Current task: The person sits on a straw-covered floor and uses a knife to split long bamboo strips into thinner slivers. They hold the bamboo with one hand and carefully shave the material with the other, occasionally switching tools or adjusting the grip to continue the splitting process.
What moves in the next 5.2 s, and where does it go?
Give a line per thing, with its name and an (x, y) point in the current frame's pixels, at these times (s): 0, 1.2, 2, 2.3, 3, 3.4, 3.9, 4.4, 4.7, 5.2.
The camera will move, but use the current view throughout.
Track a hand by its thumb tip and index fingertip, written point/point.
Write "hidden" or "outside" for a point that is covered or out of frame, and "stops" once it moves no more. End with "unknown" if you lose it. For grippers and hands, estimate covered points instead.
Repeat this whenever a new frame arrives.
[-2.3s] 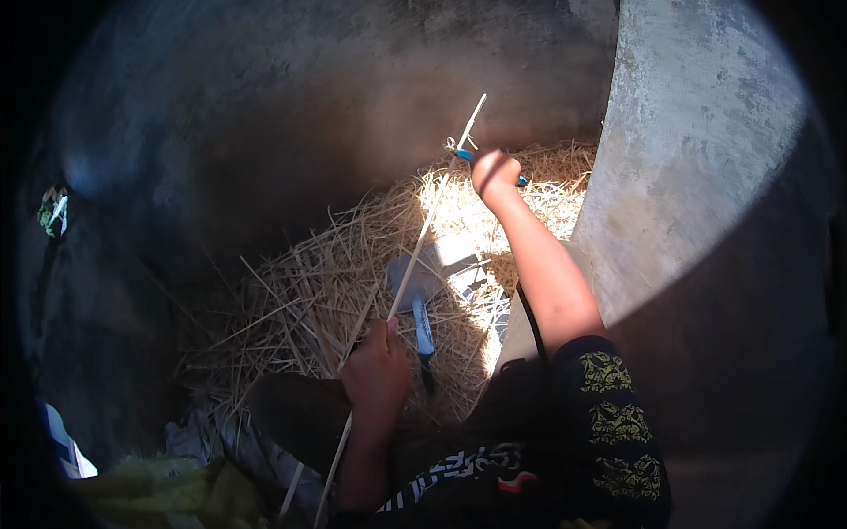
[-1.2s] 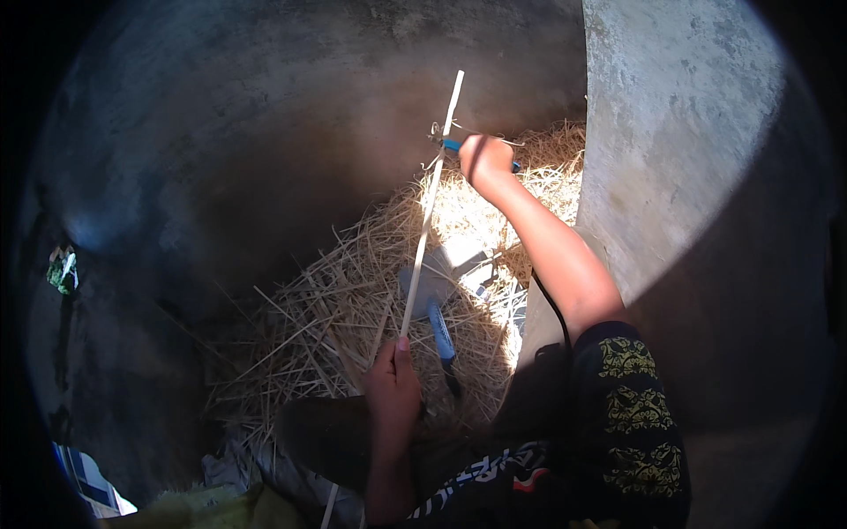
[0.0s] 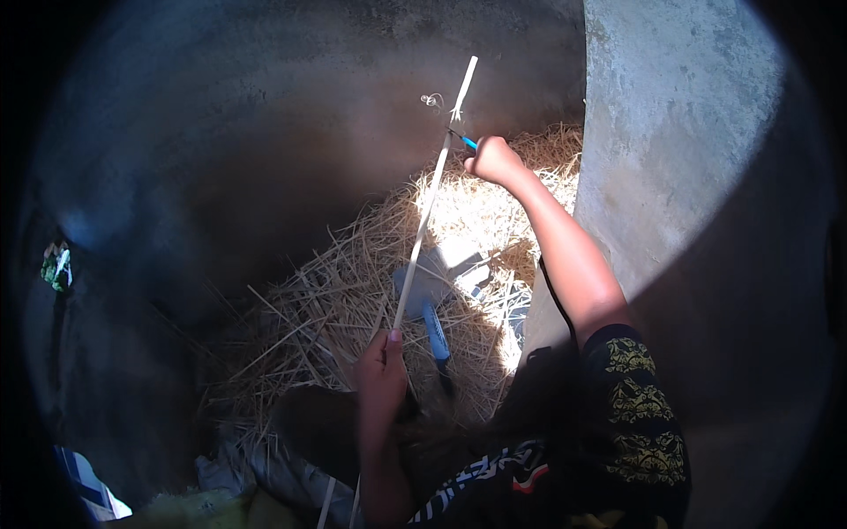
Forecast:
long bamboo strip: (412, 268) (412, 254) (360, 199) (342, 201) (447, 255) (468, 248) (454, 256) (378, 241) (324, 245) (378, 274)
blue utility knife: (474, 147) (449, 182) (383, 256) (370, 218) (502, 113) (523, 129) (515, 125) (411, 160) (348, 252) (408, 130)
left hand: (397, 332)/(403, 348) (391, 322)/(400, 347) (357, 298)/(368, 313) (357, 291)/(372, 309) (414, 373)/(419, 388) (423, 375)/(428, 390) (414, 373)/(423, 387) (377, 326)/(377, 326) (336, 314)/(330, 308) (381, 357)/(369, 345)
right hand: (470, 164)/(482, 165) (455, 172)/(456, 173) (383, 236)/(391, 240) (381, 192)/(385, 199) (508, 118)/(506, 124) (488, 133)/(497, 135) (484, 127)/(487, 131) (414, 172)/(418, 175) (364, 247)/(368, 243) (413, 144)/(415, 147)

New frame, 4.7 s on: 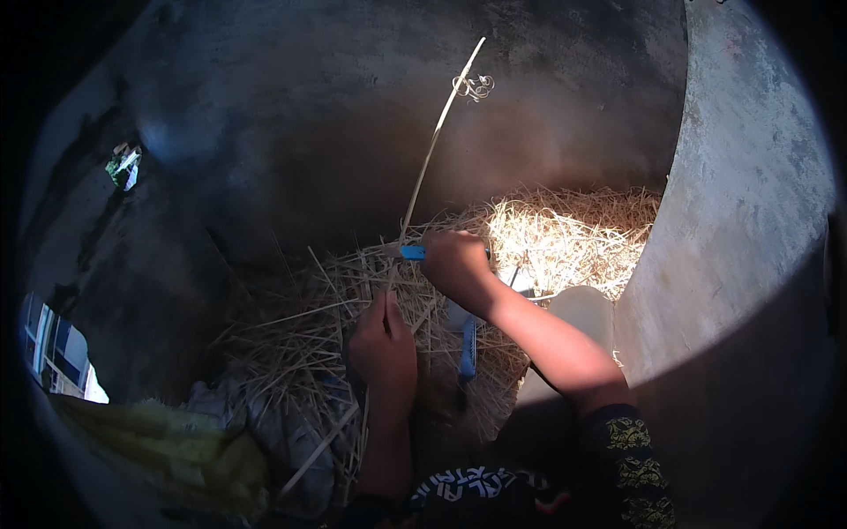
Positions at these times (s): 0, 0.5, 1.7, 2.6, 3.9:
long bamboo strip: (401, 239) (439, 281) (330, 322) (360, 314) (338, 331)
blue utility knife: (420, 253) (502, 159) (477, 267) (493, 390) (493, 390)
silver digital wristwatch: hidden hidden hidden (524, 328) (446, 343)
left hand: (392, 303)/(388, 296) (417, 353)/(410, 340) (310, 373)/(307, 378) (350, 316)/(349, 320) (333, 337)/(330, 335)
right hand: (434, 252)/(438, 250) (504, 173)/(505, 176) (482, 279)/(488, 276) (516, 328)/(528, 328) (455, 343)/(459, 341)

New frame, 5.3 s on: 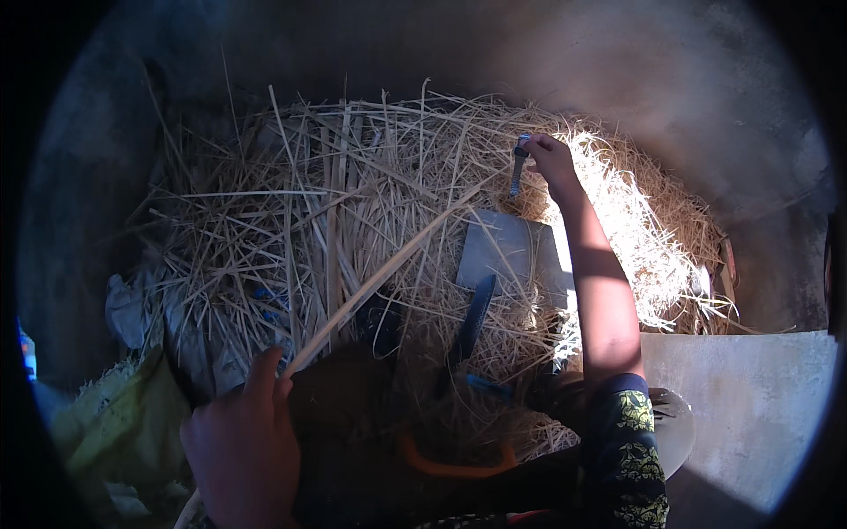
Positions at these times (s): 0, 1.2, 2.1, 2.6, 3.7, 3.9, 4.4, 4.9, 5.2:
long bamboo strip: (337, 319) (379, 295) (384, 300) (394, 303) (408, 308) (412, 310) stops
silver digital wristwatch: (521, 148) (504, 145) stops
left hand: (277, 393)/(272, 367) (310, 370)/(310, 344) (311, 387)/(314, 353) (316, 386)/(321, 351) (326, 396)/(330, 356) (331, 397)/(335, 357) (337, 396)/(344, 354) (339, 403)/(348, 360) (336, 404)/(348, 358)
right hand: (523, 142)/(521, 142) (507, 136)/(504, 139) (510, 150)/(512, 157) (505, 153)/(511, 154) (512, 153)/(515, 153) (506, 153)/(513, 141) (509, 154)/(511, 137) stops

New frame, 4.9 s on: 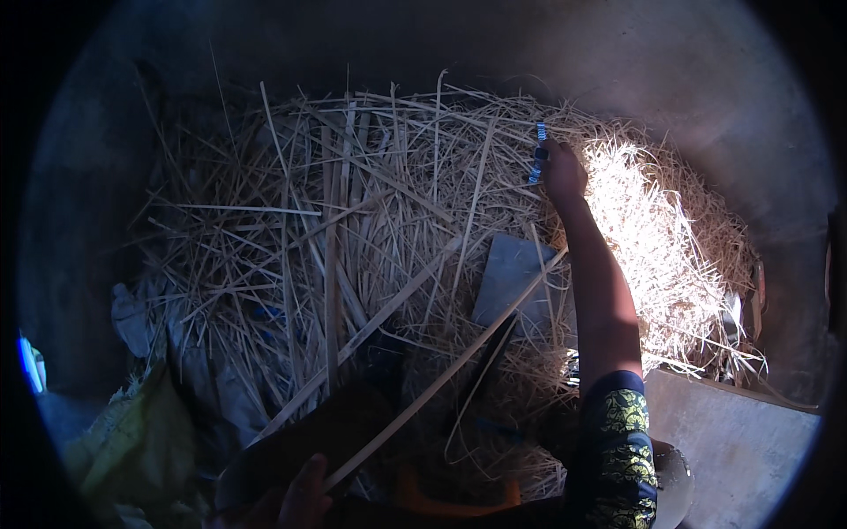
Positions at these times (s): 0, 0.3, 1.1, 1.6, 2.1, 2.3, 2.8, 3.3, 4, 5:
long bamboo strip: (408, 413) (408, 412) (403, 425) (327, 473) (259, 409) (263, 408) (260, 394) (289, 452) (379, 420) (380, 438)
left hand: (320, 507)/(328, 469) (317, 508)/(328, 467) (306, 521)/(320, 481) (303, 496)/(312, 475) (337, 413)/(331, 397) (346, 407)/(330, 395) (346, 393)/(323, 381) (297, 465)/(293, 455) (318, 481)/(321, 455) (325, 494)/(330, 470)
right hand: (547, 159)/(545, 147) (547, 164)/(545, 146) (567, 154)/(569, 141) (595, 316)/(586, 310) (457, 397)/(469, 391) (457, 404)/(470, 397) (449, 401)/(467, 393) (555, 305)/(566, 299) (531, 153)/(562, 160) (598, 184)/(593, 183)

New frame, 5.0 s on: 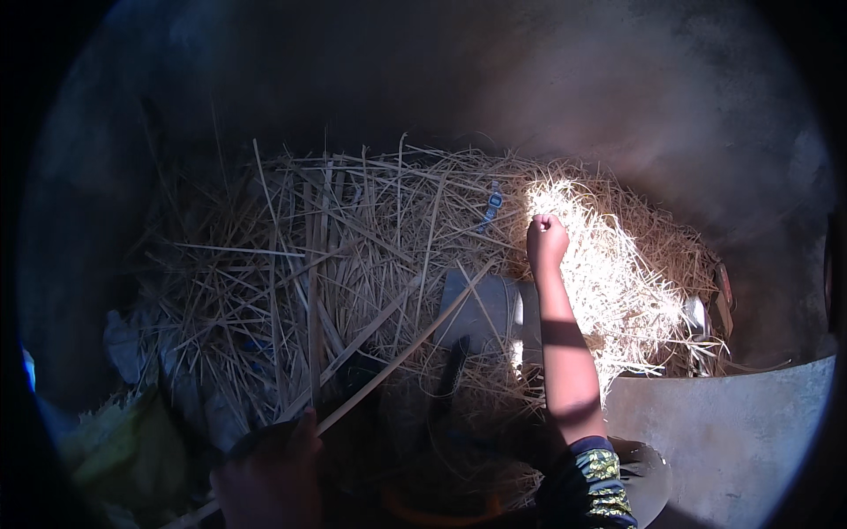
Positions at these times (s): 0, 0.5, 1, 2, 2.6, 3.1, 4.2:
long bamboo strip: (351, 402) (374, 395) (371, 395) (266, 486) (250, 524) outside outside
silver digital wristwatch: (495, 201) (495, 204) (492, 205) (497, 221) stops
left hand: (307, 447)/(312, 430) (325, 438)/(321, 424) (321, 447)/(326, 417) (255, 521)/(244, 520) unknown
right hand: (539, 220)/(535, 220) (498, 205)/(503, 206) (499, 209)/(501, 204) (358, 416)/(359, 388) (403, 500)/(406, 494) (389, 485)/(389, 473) (412, 403)/(441, 397)

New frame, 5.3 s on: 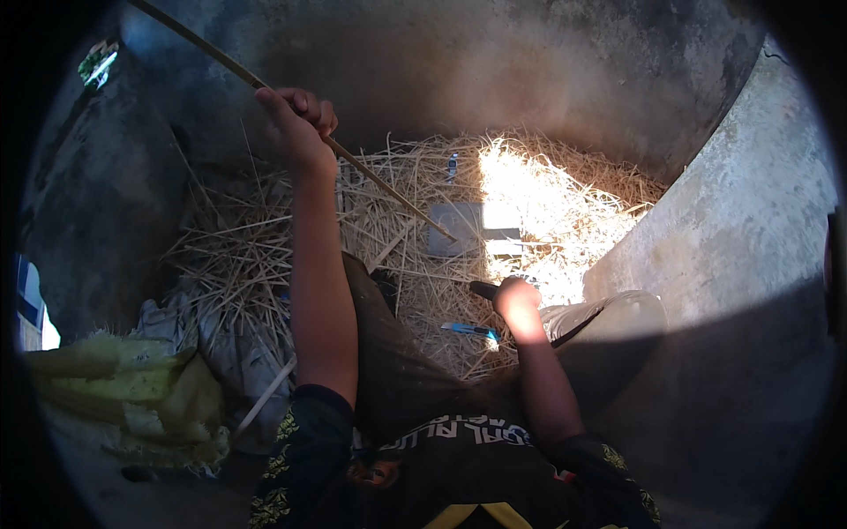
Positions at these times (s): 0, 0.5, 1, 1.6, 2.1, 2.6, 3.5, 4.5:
long bamboo strip: (337, 148) (351, 154) (335, 148) (363, 144) (364, 159) (363, 151) (379, 149) (364, 153)
large black-handled knife: (457, 280) (612, 176) (482, 237) (480, 275) (566, 174) (483, 202) (490, 233) (517, 211)
left hand: (255, 92)/(298, 104) (264, 91)/(312, 116) (254, 94)/(299, 119) (282, 79)/(325, 123) (274, 81)/(323, 127) (269, 84)/(319, 130) (287, 72)/(336, 120) (271, 86)/(320, 120)
right hand: (496, 302)/(507, 295) (541, 205)/(532, 225) (477, 255)/(488, 267) (468, 293)/(473, 305) (506, 220)/(504, 243) (480, 239)/(486, 255) (471, 265)/(472, 279) (486, 244)/(487, 263)

